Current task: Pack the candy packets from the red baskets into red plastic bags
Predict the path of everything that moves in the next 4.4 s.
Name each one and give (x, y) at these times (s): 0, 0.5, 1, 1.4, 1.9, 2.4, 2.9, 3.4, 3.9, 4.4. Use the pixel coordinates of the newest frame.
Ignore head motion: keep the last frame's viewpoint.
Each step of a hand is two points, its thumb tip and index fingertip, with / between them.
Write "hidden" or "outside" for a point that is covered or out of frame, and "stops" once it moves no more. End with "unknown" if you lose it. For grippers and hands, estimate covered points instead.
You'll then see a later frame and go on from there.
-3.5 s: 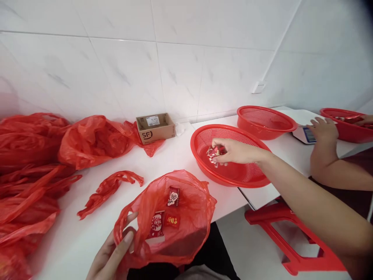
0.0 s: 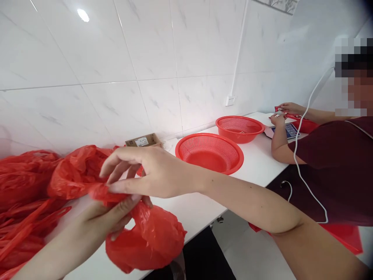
red plastic bag: (149, 237) (145, 216) (143, 216) (154, 216) (156, 213) (161, 223) (164, 212) (153, 215) (166, 211) outside
right hand: (112, 190)/(110, 183) (142, 187)/(140, 182) (143, 175)/(131, 175) (144, 192)/(138, 197) (171, 175)/(173, 180) (165, 187)/(163, 189) (169, 183)/(169, 185) (173, 180)/(172, 182) (174, 179)/(172, 177) (175, 181)/(173, 179)

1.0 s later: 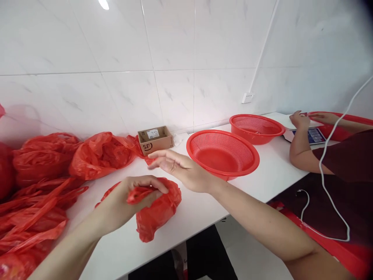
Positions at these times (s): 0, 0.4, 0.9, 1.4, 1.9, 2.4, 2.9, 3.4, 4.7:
red plastic bag: (159, 206) (165, 207) (165, 204) (167, 213) (170, 203) (160, 205) (172, 203) outside outside
right hand: (160, 166)/(148, 164) (157, 183)/(151, 186) (183, 169)/(185, 174) (175, 179)/(173, 181) (178, 176)/(178, 178) (182, 174)/(181, 176) (183, 173)/(181, 171) (184, 175)/(182, 173) (183, 176)/(182, 175)

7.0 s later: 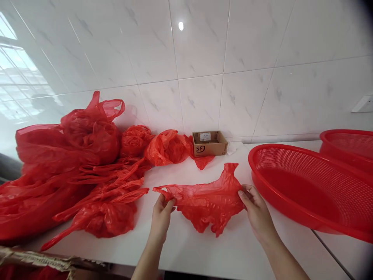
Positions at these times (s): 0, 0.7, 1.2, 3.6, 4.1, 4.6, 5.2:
red plastic bag: (207, 202) (194, 210) (213, 210) hidden (228, 262) (226, 252) (211, 235)
red plastic basket: (350, 150) (350, 150) (350, 150) (242, 212) (318, 202) (317, 207) (317, 207)
handful of red candy packets: hidden hidden hidden (240, 227) (240, 227) (265, 188) (233, 234)
left hand: (176, 197)/(175, 195) (156, 198)/(156, 195) (180, 217)/(187, 215) unknown
right hand: (238, 189)/(237, 188) (236, 226)/(226, 204) (251, 214)/(244, 202) outside (306, 255)/(280, 226) (255, 196)/(251, 187) (232, 245)/(210, 222)

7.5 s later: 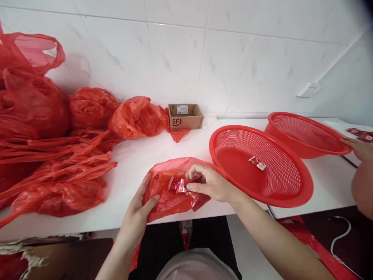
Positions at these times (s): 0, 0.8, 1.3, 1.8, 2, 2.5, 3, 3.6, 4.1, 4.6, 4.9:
red plastic bag: (175, 188) (173, 195) (173, 195) (174, 195) (176, 194) (176, 195) (172, 198) (173, 195) (173, 198) (185, 180) (197, 160)
red plastic basket: (261, 165) (261, 165) (261, 165) (261, 165) (261, 165) (261, 165) (261, 165) (266, 153) (284, 150) stops
handful of red candy packets: (194, 194) (198, 191) (198, 183) (179, 200) (179, 200) (179, 200) (179, 200) (179, 200) (179, 200) hidden hidden
red and white candy packets: (258, 163) (258, 163) (258, 163) (258, 163) (251, 165) (228, 171) (192, 180) (167, 203) (167, 203) hidden hidden
left hand: (158, 191)/(150, 174) (164, 208)/(155, 180) (160, 205)/(148, 179) (161, 205)/(149, 177) (162, 204)/(149, 177) (161, 201)/(148, 178) (158, 199)/(140, 177) (152, 200)/(137, 184) (147, 217)/(144, 216) (132, 128)/(129, 134) (141, 139)/(143, 144)
right hand: (188, 188)/(193, 183) (196, 182)/(202, 182) (198, 175)/(203, 177) (195, 176)/(187, 166) (218, 158)/(210, 154) unknown

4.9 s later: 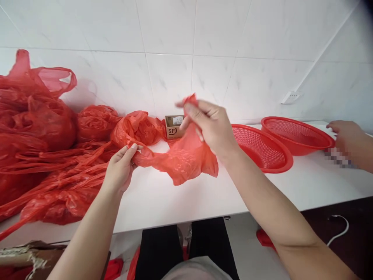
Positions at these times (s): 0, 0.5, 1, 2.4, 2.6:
red plastic bag: (185, 159) (163, 154) (170, 172) (174, 178) (174, 173)
left hand: (139, 145)/(141, 149) (98, 120)/(103, 128) (184, 142)/(181, 145) (147, 184)/(156, 185) (149, 175)/(153, 182)
right hand: (178, 109)/(170, 122) (207, 113)/(202, 116) (160, 130)/(163, 137) (196, 152)/(196, 158) (195, 150)/(195, 156)

